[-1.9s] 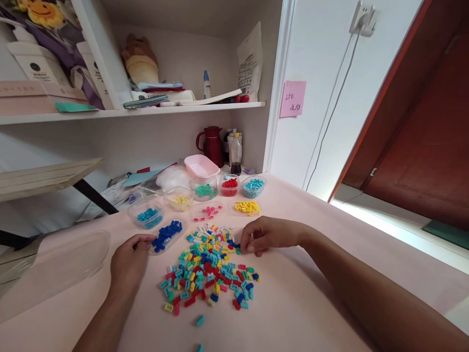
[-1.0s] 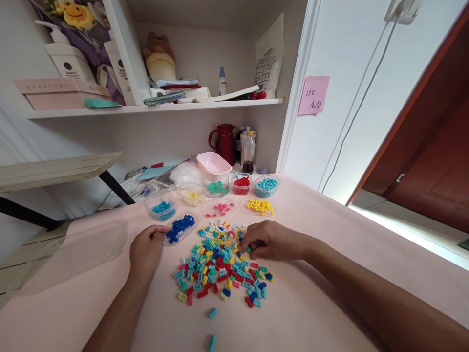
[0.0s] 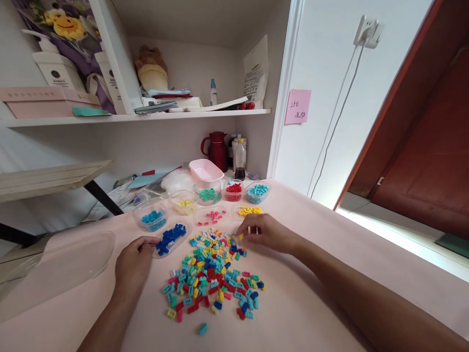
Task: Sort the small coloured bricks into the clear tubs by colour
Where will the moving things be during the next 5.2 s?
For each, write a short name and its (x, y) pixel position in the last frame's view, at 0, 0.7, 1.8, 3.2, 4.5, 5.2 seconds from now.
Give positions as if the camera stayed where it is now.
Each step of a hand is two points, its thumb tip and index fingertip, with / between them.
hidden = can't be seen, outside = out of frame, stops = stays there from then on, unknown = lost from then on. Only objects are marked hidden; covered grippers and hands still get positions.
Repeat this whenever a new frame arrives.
pile of mixed coloured bricks: (211, 274) (211, 274) (211, 274) (198, 274) (203, 272) (205, 267)
left hand: (150, 246)/(158, 241) (150, 246)/(157, 241) (150, 246)/(157, 241) (150, 249)/(162, 242) (150, 248)/(160, 242) (140, 247)/(151, 239)
right hand: (245, 238)/(239, 235) (266, 266)/(262, 265) (265, 282)/(256, 276) (223, 319)/(205, 313) (245, 282)/(225, 274) (240, 222)/(237, 228)

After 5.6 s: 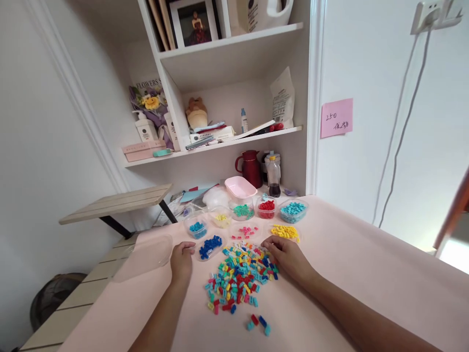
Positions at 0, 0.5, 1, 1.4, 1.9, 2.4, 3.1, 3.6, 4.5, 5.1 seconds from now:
pile of mixed coloured bricks: (238, 275) (238, 275) (247, 270) (247, 277) (244, 272) (257, 264) (254, 259) stops
left hand: (189, 247)/(194, 245) (188, 274)/(188, 267) (239, 297)/(230, 267) (228, 256)/(229, 246) (238, 265)/(243, 257) (248, 284)/(253, 268) (249, 288)/(258, 274) (249, 287)/(258, 274) (249, 289)/(258, 275) (251, 297)/(263, 274)
right hand: (266, 244)/(264, 251) (266, 247)/(264, 254) (264, 250)/(265, 256) (261, 258)/(258, 261) (252, 297)/(246, 287) (279, 235)/(275, 239) (295, 263)/(285, 259) (288, 266)/(284, 262) (294, 285)/(287, 277) (285, 274)/(272, 277)

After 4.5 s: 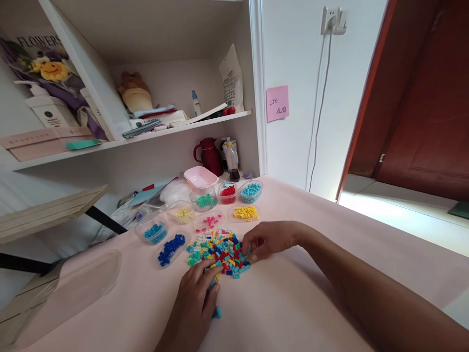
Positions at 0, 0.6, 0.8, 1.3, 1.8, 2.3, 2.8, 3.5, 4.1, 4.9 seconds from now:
left hand: (215, 286)/(223, 268) (218, 293)/(228, 265) (217, 293)/(229, 269) (217, 294)/(228, 271) (220, 297)/(230, 267) (223, 300)/(236, 277) (223, 299)/(236, 275) (223, 299)/(236, 275) (222, 300)/(234, 281) (219, 294)/(230, 283)
right hand: (256, 266)/(250, 260) (248, 257)/(237, 264) (248, 262)/(237, 268) (249, 262)/(240, 267) (245, 260)/(238, 265) (250, 267)/(238, 268) (250, 268)/(247, 272) (245, 267)/(243, 270) (233, 225)/(231, 227) (235, 247)/(228, 251)

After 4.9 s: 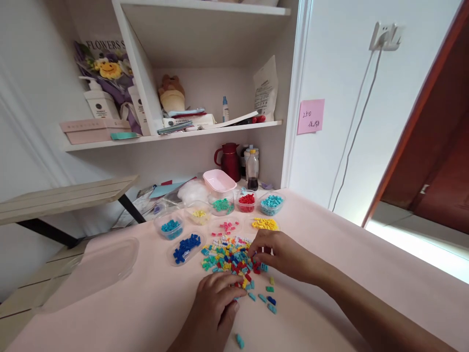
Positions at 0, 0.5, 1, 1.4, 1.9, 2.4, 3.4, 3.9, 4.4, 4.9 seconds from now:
small bunch of red bricks: (256, 269) (257, 272) (258, 275) (259, 279) (259, 279) (259, 280) (255, 269) hidden hidden hidden
left hand: (237, 305)/(249, 295) (238, 305)/(248, 297) (239, 306)/(251, 294) (239, 306)/(251, 294) (240, 306)/(251, 296) (241, 307)/(252, 297) (218, 281)/(227, 278) (213, 276)/(222, 277) (214, 275)/(219, 273) (214, 275)/(222, 276)
right hand: (258, 258)/(250, 260) (258, 273)/(245, 278) (266, 280)/(255, 280) (267, 284)/(259, 281) (266, 281)/(261, 285) (268, 281)/(263, 284) (260, 268)/(255, 269) (250, 187)/(245, 186) (294, 215)/(290, 212) (264, 192)/(262, 191)

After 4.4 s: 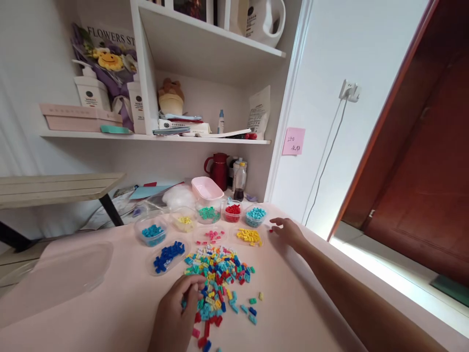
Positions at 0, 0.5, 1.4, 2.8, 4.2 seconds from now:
left hand: (199, 285)/(203, 283) (199, 284)/(205, 286) (207, 290)/(214, 286) (207, 293)/(215, 292) (187, 286)/(198, 276)
right hand: (275, 228)/(271, 224) (251, 204)/(248, 203) (238, 286)/(234, 290) (257, 236)/(258, 240) (241, 296)/(218, 291)

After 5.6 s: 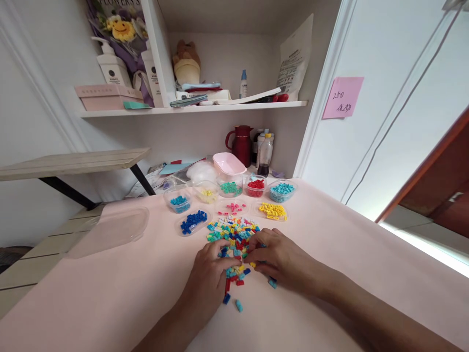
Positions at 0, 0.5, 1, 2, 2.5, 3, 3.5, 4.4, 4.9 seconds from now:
small yellow brick: (252, 264) (254, 250) (268, 208) hidden hidden hidden hidden hidden hidden
small yellow brick: hidden hidden hidden (239, 272) (239, 271) (279, 209) (286, 220) stops
left hand: (219, 270)/(245, 264) (218, 256)/(235, 259) (215, 254)/(231, 260) (216, 261)/(233, 269) stops
right hand: (258, 265)/(246, 265) (257, 249)/(253, 249) (267, 198)/(261, 198) (247, 264)/(238, 270) (247, 264)/(241, 271) (283, 206)/(279, 207) (290, 208)/(289, 209) (290, 213)/(294, 219) (291, 222)/(290, 221)

